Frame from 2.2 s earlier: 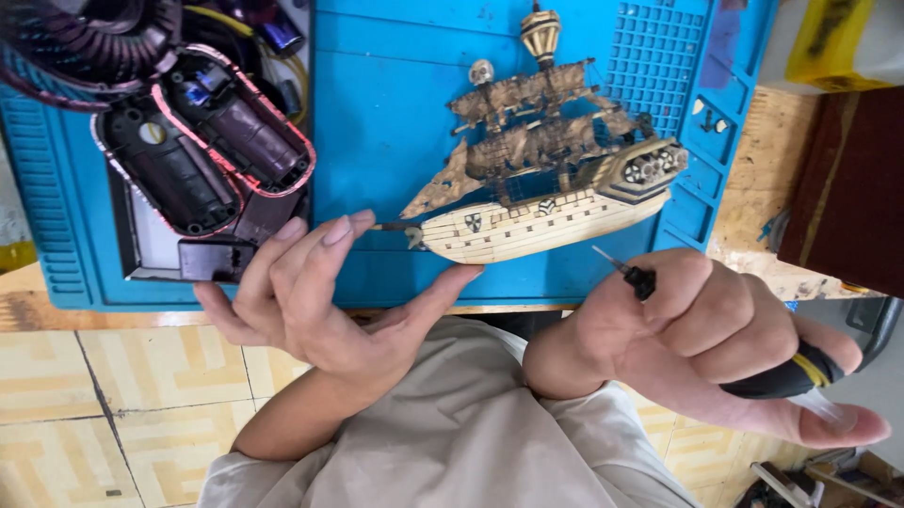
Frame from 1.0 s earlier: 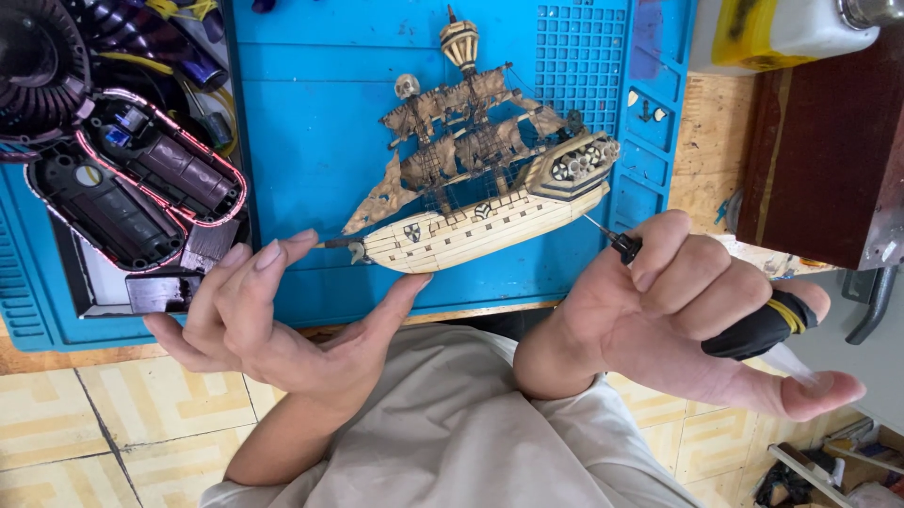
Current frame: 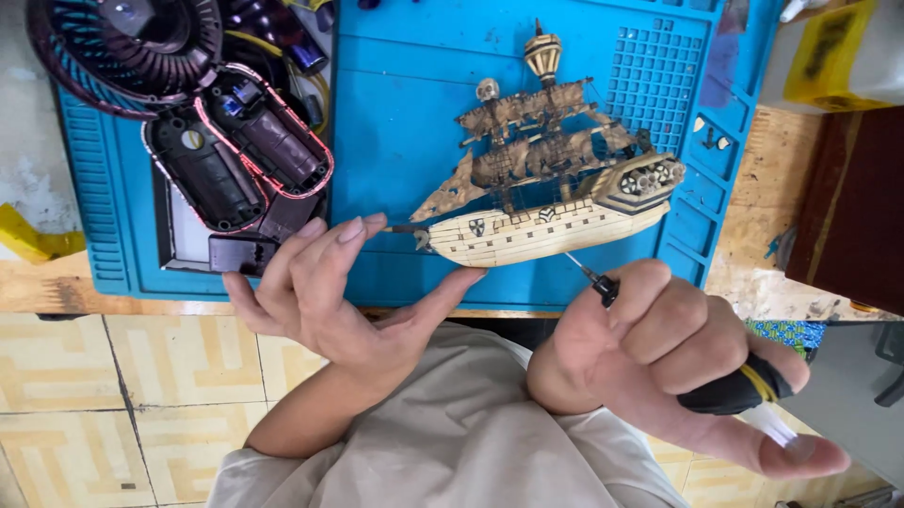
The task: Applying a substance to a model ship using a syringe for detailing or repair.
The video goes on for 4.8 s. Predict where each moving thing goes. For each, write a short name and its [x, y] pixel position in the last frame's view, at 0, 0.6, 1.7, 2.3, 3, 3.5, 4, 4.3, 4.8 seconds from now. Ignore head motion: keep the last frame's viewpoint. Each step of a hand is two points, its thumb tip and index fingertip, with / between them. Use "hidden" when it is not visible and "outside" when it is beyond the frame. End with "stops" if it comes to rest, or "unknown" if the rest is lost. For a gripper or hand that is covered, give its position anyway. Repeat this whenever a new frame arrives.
syringe with needle tip: [678, 347] [599, 342] [595, 344] [603, 343] [611, 345] [613, 347] [619, 350] stops
left hand: [484, 266]/[351, 239] [488, 264]/[370, 230] [486, 266]/[371, 231] [487, 266]/[362, 237] stops
right hand: [810, 476]/[790, 368] [749, 459]/[679, 356] [742, 459]/[674, 355] [748, 461]/[680, 355] [752, 463]/[690, 367] [754, 461]/[695, 364] [763, 461]/[709, 337] [762, 468]/[744, 314] [767, 466]/[704, 343]

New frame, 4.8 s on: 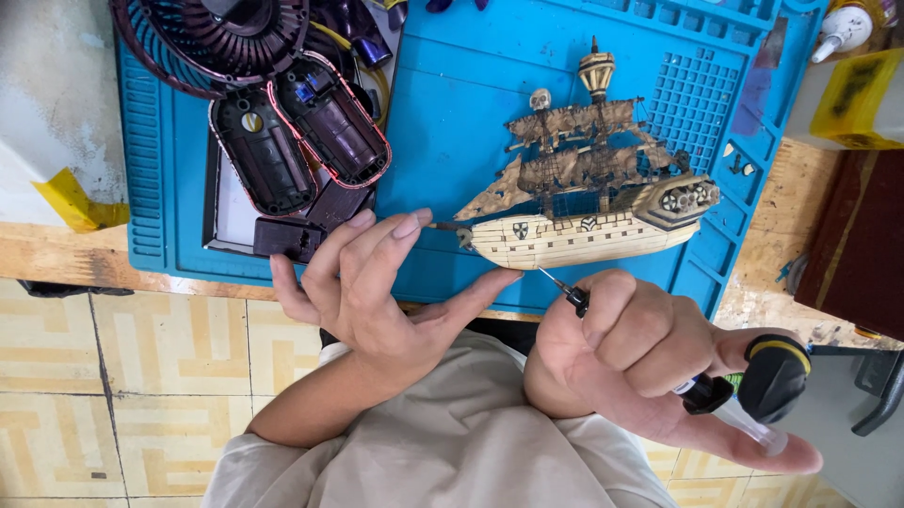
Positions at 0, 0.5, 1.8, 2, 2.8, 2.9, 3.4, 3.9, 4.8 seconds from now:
syringe with needle tip: [661, 361] [669, 362] [713, 363] [812, 382] [791, 373] [762, 384] [689, 357] stops
right hand: [791, 476]/[754, 354] [797, 472]/[760, 351] [838, 471]/[780, 381] outside/[823, 412] outside [882, 490]/[875, 403] [817, 459]/[796, 349] [819, 461]/[782, 348] [819, 453]/[805, 343]

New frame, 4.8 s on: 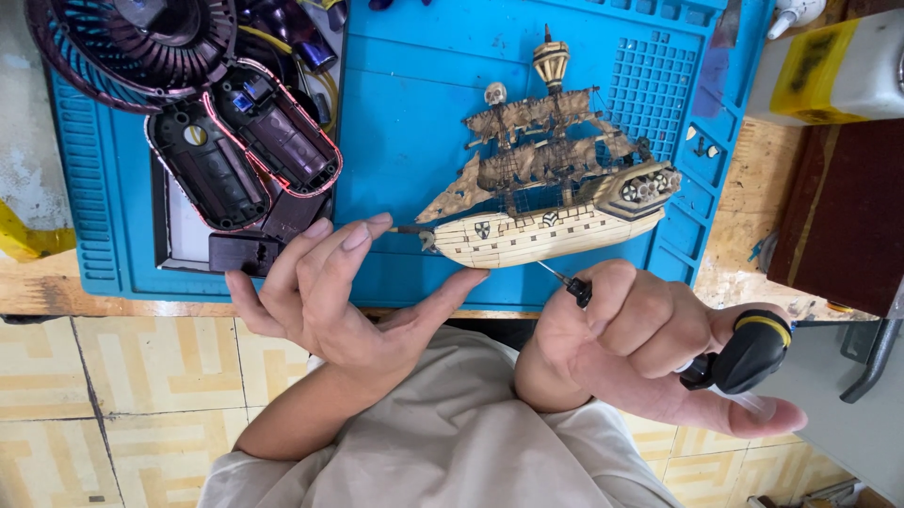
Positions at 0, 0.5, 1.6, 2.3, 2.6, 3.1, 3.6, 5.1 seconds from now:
model pirate ship: [544, 199] [546, 198] [567, 202] [565, 211] stops
syringe with needle tip: [654, 341] [648, 343] [603, 375] [575, 375] [573, 377] [570, 376] [559, 379] [584, 374]
left hand: [491, 269]/[352, 246] [491, 270]/[356, 240] [505, 284]/[396, 284] [514, 292]/[403, 302] [510, 292]/[398, 306] stops
right hand: [782, 432]/[755, 327] [781, 428]/[746, 329] [769, 466]/[739, 374] [744, 469]/[648, 433] [744, 469]/[653, 438] [739, 466]/[660, 445] [735, 463]/[695, 428] [746, 452]/[693, 417]

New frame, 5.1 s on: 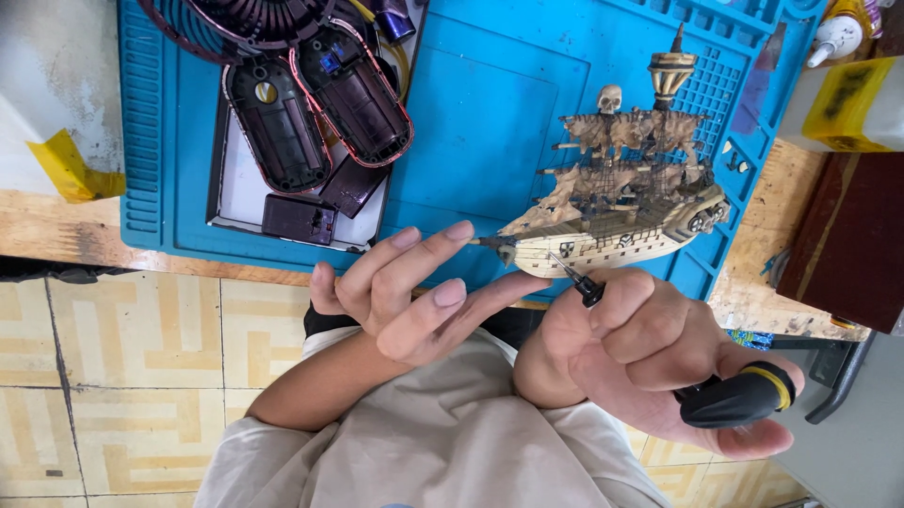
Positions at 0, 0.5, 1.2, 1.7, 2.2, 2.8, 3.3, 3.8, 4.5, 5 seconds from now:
syringe with needle tip: [657, 357] [748, 396] [753, 253] [808, 285] stops
left hand: [548, 287]/[451, 284] [542, 283]/[448, 283] [548, 271]/[443, 274] [549, 269]/[446, 267] [547, 272]/[444, 268] [544, 273]/[444, 273] [538, 275]/[446, 272] [526, 278]/[437, 283] [511, 279]/[434, 297] [518, 274]/[437, 296]
right hand: [781, 445]/[747, 406] outside/[851, 421] [733, 252]/[764, 276] [562, 372]/[599, 284] [535, 355]/[561, 253] [536, 349]/[561, 263] [525, 353]/[547, 264] [504, 347]/[548, 294] [565, 311]/[528, 288] [591, 308]/[550, 308]

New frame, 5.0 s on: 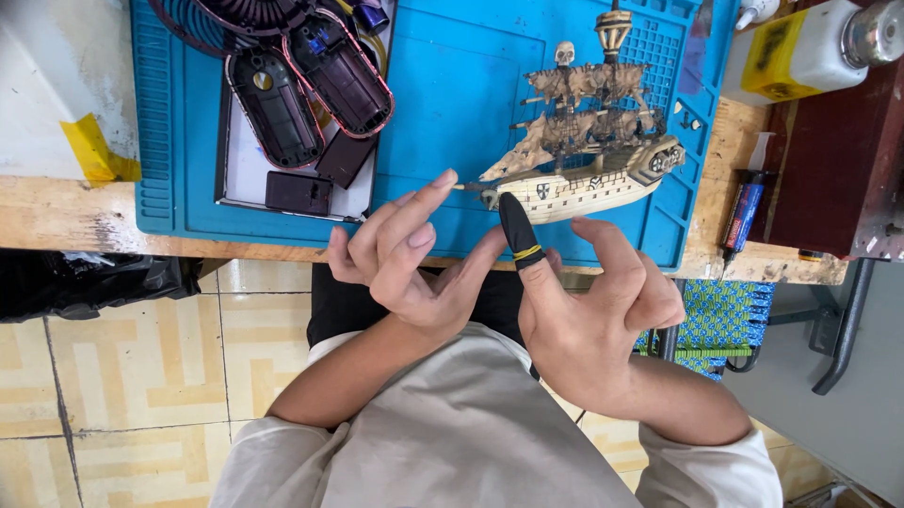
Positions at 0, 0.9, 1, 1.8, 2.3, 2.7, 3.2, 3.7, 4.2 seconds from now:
left hand: [500, 227]/[428, 247] [524, 227]/[430, 248] [525, 228]/[431, 248] [510, 228]/[427, 249] stops
right hand: [568, 253]/[533, 261] [625, 249]/[560, 231] [625, 243]/[563, 231] [599, 265]/[536, 241] [619, 270]/[532, 238] [599, 240]/[571, 261] [618, 255]/[566, 252] [614, 232]/[555, 231] [621, 242]/[545, 234]

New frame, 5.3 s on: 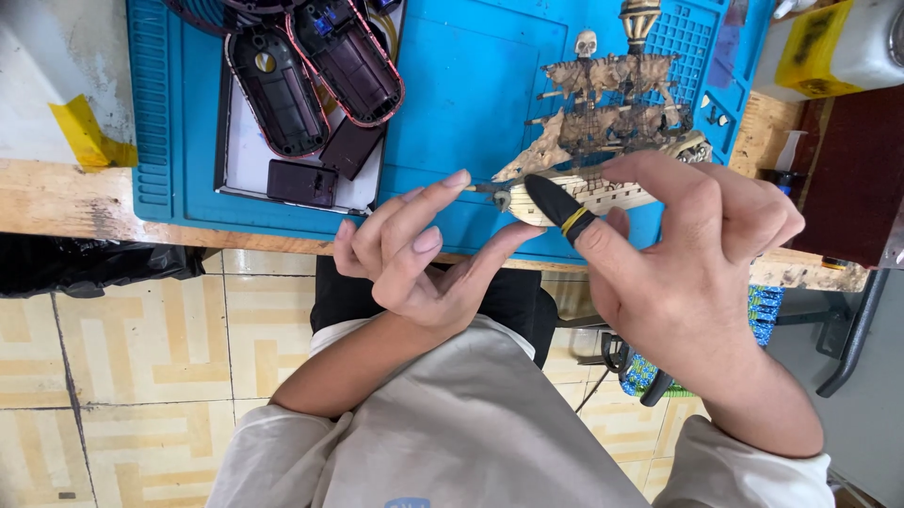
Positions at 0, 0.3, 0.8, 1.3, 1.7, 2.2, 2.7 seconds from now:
left hand: [537, 228]/[433, 250] [535, 230]/[435, 250] [526, 229]/[436, 250] [523, 227]/[436, 244] [538, 224]/[436, 244] [539, 222]/[435, 236] [518, 240]/[429, 181]
right hand: [643, 209]/[608, 243] [638, 222]/[602, 255] [636, 264]/[555, 237] [655, 268]/[563, 233] [662, 267]/[560, 218] [665, 249]/[561, 206] outside

